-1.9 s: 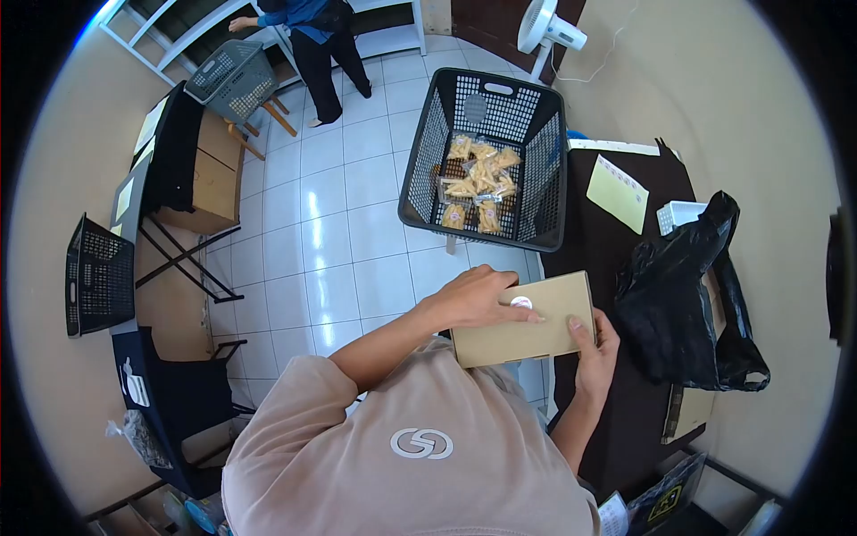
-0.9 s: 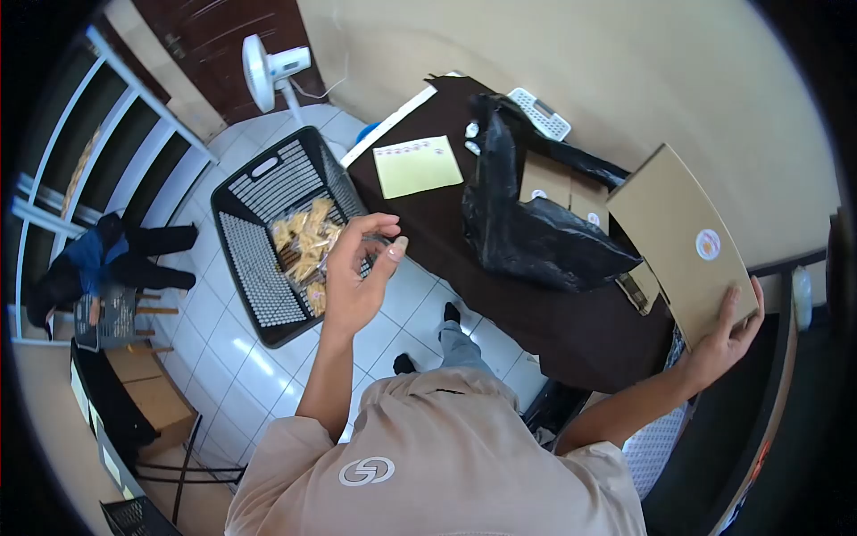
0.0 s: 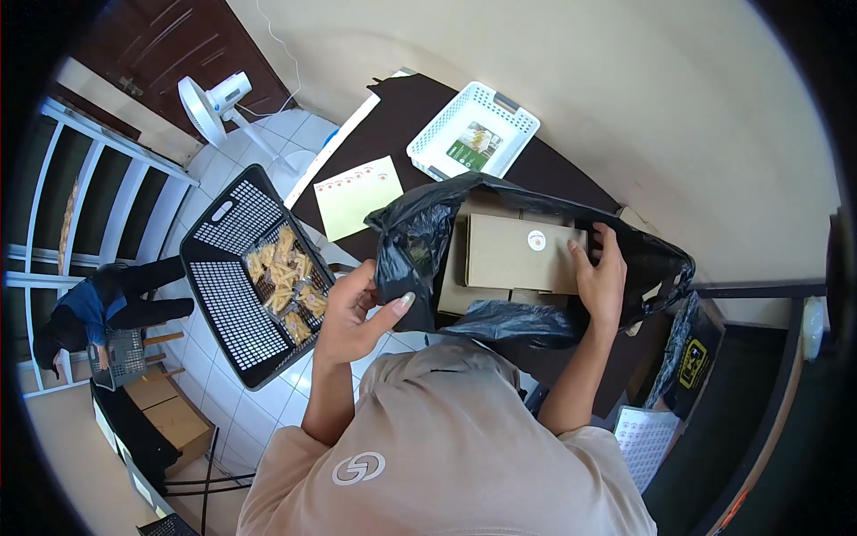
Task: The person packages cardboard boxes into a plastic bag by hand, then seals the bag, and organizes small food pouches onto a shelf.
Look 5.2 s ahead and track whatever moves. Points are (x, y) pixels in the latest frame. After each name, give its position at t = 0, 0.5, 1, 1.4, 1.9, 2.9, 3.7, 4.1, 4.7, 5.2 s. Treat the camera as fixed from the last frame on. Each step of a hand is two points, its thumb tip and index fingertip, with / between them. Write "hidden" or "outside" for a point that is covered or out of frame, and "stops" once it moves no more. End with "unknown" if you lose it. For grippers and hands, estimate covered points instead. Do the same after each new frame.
black plastic bag: (516, 268) (522, 259) (584, 356) stops
yellow sticker sheet: (356, 197) (356, 197) (359, 195) (364, 196) (311, 172) (438, 191) (479, 196) (474, 229) (493, 217) (466, 182)
round logo sticker: hidden hidden (381, 176) (383, 173) (330, 125) (566, 151) (506, 189) (497, 237) (504, 241) (468, 228)
left hand: (405, 298)/(401, 282) (384, 261)/(385, 248) (336, 205)/(318, 209) (347, 205)/(308, 204) (287, 189)/(277, 175) (255, 214)/(244, 161) (503, 208)/(512, 173) (489, 234)/(481, 211) (502, 254)/(478, 229) (448, 207)/(298, 88)
right hand: (574, 242)/(596, 228) (548, 263)/(571, 236) (581, 258)/(594, 240) (588, 261)/(590, 252) (569, 225)/(569, 213) (590, 179)/(590, 126) (552, 196)/(522, 183) (537, 226)/(508, 218) (526, 174)/(502, 181) (545, 168)/(526, 175)

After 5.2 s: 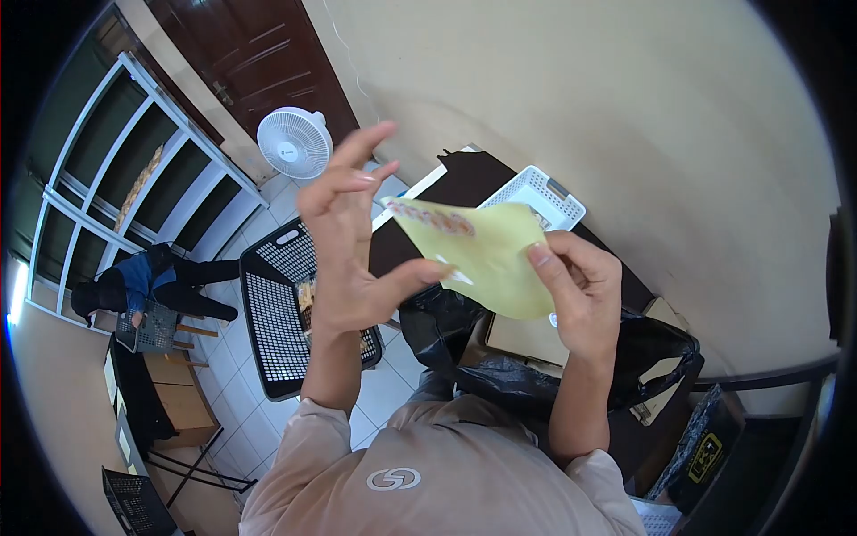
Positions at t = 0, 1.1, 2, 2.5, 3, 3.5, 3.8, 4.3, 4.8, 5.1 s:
black plastic bag: (522, 368) (522, 368) (522, 368) (530, 348) (536, 347) (532, 345) (541, 352) (538, 354) (541, 348) (533, 348)
yellow sticker sheet: (482, 252) (492, 254) (411, 236) (438, 280) stops
round logo sticker: (455, 273) (499, 216) (747, 344) (708, 334) (744, 343) (605, 264) (594, 257) (602, 267) (597, 286) (578, 301)
left hand: (447, 260)/(370, 174) (498, 201)/(482, 170) (385, 194)/(384, 190) (431, 271)/(434, 258) (437, 217)/(422, 187) (543, 365)/(555, 323) (541, 374)/(553, 342) (539, 353)/(542, 346) (552, 348)/(556, 340) (553, 344)/(557, 337)
right hand: (536, 245)/(524, 250) (517, 230)/(528, 217) (735, 367)/(748, 350) (676, 358)/(711, 341) (708, 356)/(742, 345) (595, 318)/(625, 273) (591, 306)/(604, 262) (592, 304)/(611, 270) (591, 320)/(606, 287) (577, 333)/(588, 300)

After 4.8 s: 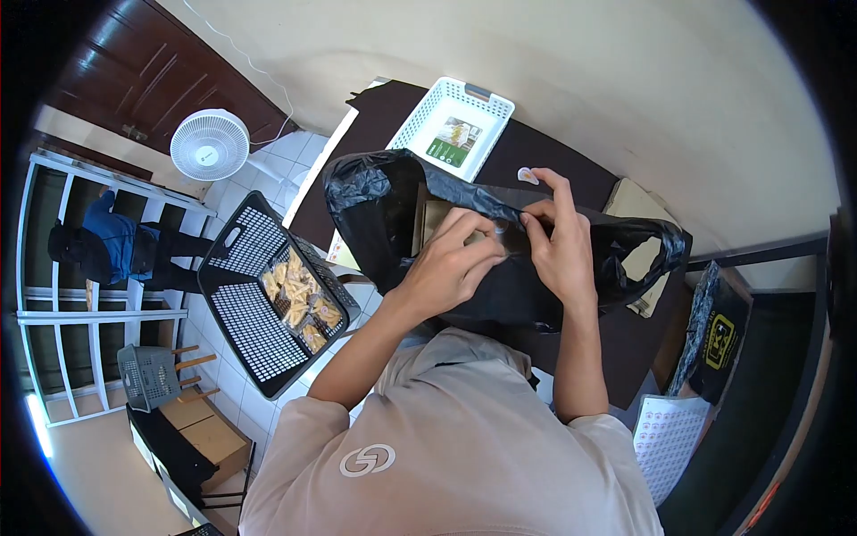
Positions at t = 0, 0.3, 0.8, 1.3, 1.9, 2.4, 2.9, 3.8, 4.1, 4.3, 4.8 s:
black plastic bag: (502, 261) (494, 264) (490, 256) (489, 254) (487, 257) stops
round logo sticker: (528, 176) (511, 200) (514, 204) (517, 196) (490, 190) (510, 203) (504, 215) (497, 227) stops
left hand: (495, 262)/(496, 252) (495, 257)/(496, 247) (490, 238)/(488, 233) (491, 232)/(483, 227) (487, 230)/(483, 222) (489, 229)/(476, 225) (487, 228)/(471, 224) (475, 223)/(460, 224) (476, 221)/(467, 225) stops
right hand: (533, 217)/(538, 174) (522, 237)/(521, 196) (514, 245)/(523, 205) (518, 231)/(523, 194) (495, 200)/(505, 185) (511, 198)/(514, 201) (509, 210)/(511, 211) (500, 227)/(505, 219) (499, 229)/(504, 218) (499, 229)/(505, 215) (498, 219)/(511, 200)

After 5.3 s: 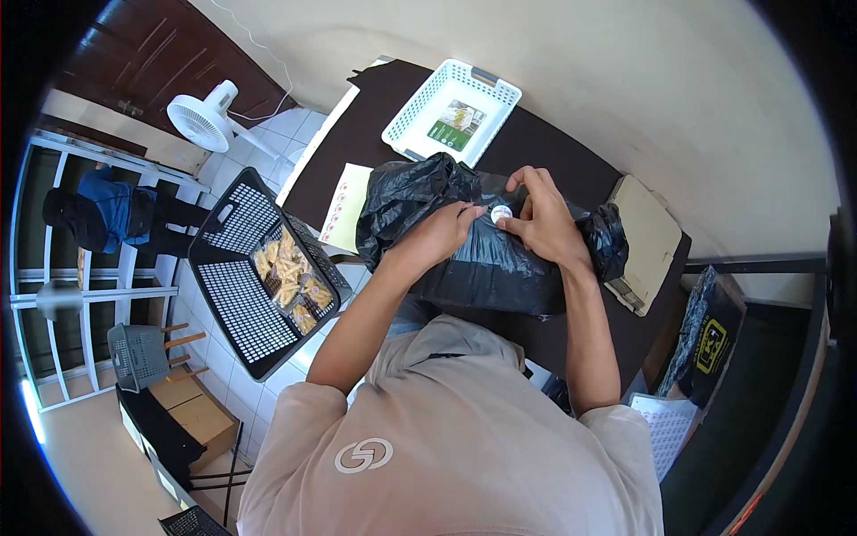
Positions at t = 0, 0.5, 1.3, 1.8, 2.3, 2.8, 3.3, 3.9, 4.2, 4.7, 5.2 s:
left hand: (482, 209)/(468, 211) (482, 208)/(470, 217) (481, 207)/(472, 216) (480, 211)/(466, 222) (488, 229)/(484, 206) (474, 233)/(463, 220) (470, 216)/(448, 209) (459, 209)/(442, 206) (456, 211)/(438, 214) (464, 218)/(452, 214) (417, 177)/(379, 111)
right hand: (503, 221)/(515, 191) (517, 204)/(529, 188) (507, 198)/(523, 183) (515, 197)/(525, 188) (517, 201)/(532, 196) (501, 218)/(522, 201) (501, 207)/(521, 197) (498, 213)/(519, 197) (498, 213)/(520, 197) (498, 213)/(522, 197) (549, 257)/(557, 241)

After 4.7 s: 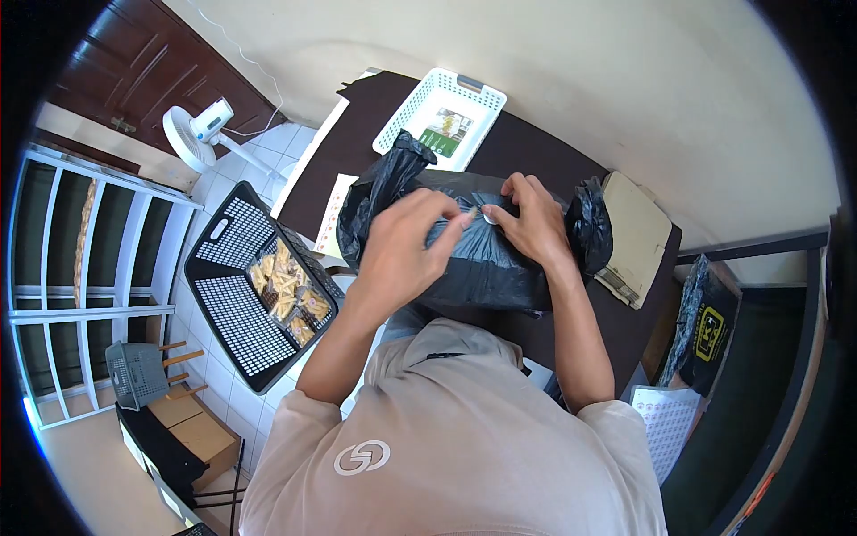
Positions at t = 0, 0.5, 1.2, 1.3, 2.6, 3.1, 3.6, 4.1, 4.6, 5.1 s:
black plastic bag: (475, 244) (469, 237) (475, 235) (475, 238) (487, 251) (471, 235) (494, 229) (466, 320) (432, 403) (455, 468)
round logo sticker: (489, 214) (493, 219) (496, 218) (493, 221) hidden hidden hidden hidden (437, 462) (465, 529)
left hand: (456, 213)/(445, 210) (410, 178)/(372, 117) (378, 156)/(390, 148) (409, 170)/(421, 156) (489, 203)/(500, 153) (368, 214)/(350, 176) (372, 262)/(396, 256) (397, 305)/(419, 302) (373, 380)/(388, 378) (380, 416)/(377, 414)
right hand: (489, 211)/(511, 195) (539, 244)/(547, 229) (613, 197)/(602, 186) (593, 196)/(580, 185) (522, 182)/(523, 182) (506, 188)/(515, 159) (633, 236)/(682, 176) (469, 518)/(478, 503) outside (461, 535)/(461, 534)

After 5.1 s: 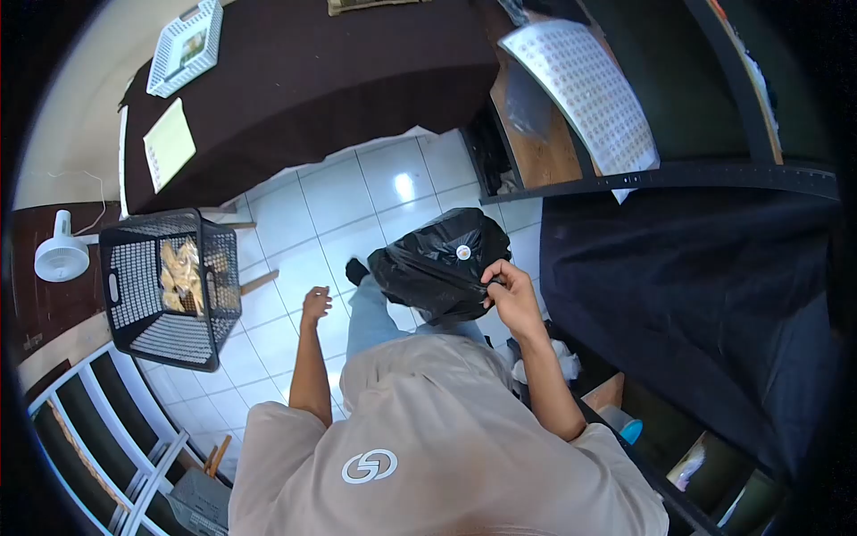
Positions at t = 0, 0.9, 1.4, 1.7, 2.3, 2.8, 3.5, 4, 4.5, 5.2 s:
black plastic bag: (439, 265) (527, 232) (535, 225) (532, 221) (532, 221) hidden hidden hidden hidden hidden
round logo sticker: (463, 252) (546, 217) (556, 210) (558, 213) hidden hidden hidden hidden hidden hidden
black plastic basket of food pouches: (171, 287) (171, 287) (171, 287) (171, 287) (171, 287) (171, 287) (172, 286) (172, 285) (171, 375) (146, 411)
left hand: (329, 286)/(328, 290) (420, 393)/(422, 395) (418, 395)/(419, 397) (406, 384)/(407, 386) (322, 381)/(325, 378) (217, 396)/(228, 384) (196, 354)/(205, 368) (185, 367)/(178, 364) (202, 444)/(196, 439) (168, 463)/(168, 462)
right hand: (488, 287)/(483, 282) (560, 237)/(558, 236) (568, 235)/(569, 232) (542, 260)/(542, 260) (443, 287)/(444, 286) (373, 236)/(376, 234) (182, 215)/(200, 207) (194, 228)/(190, 223) (155, 335)/(152, 332) (115, 376)/(114, 373)

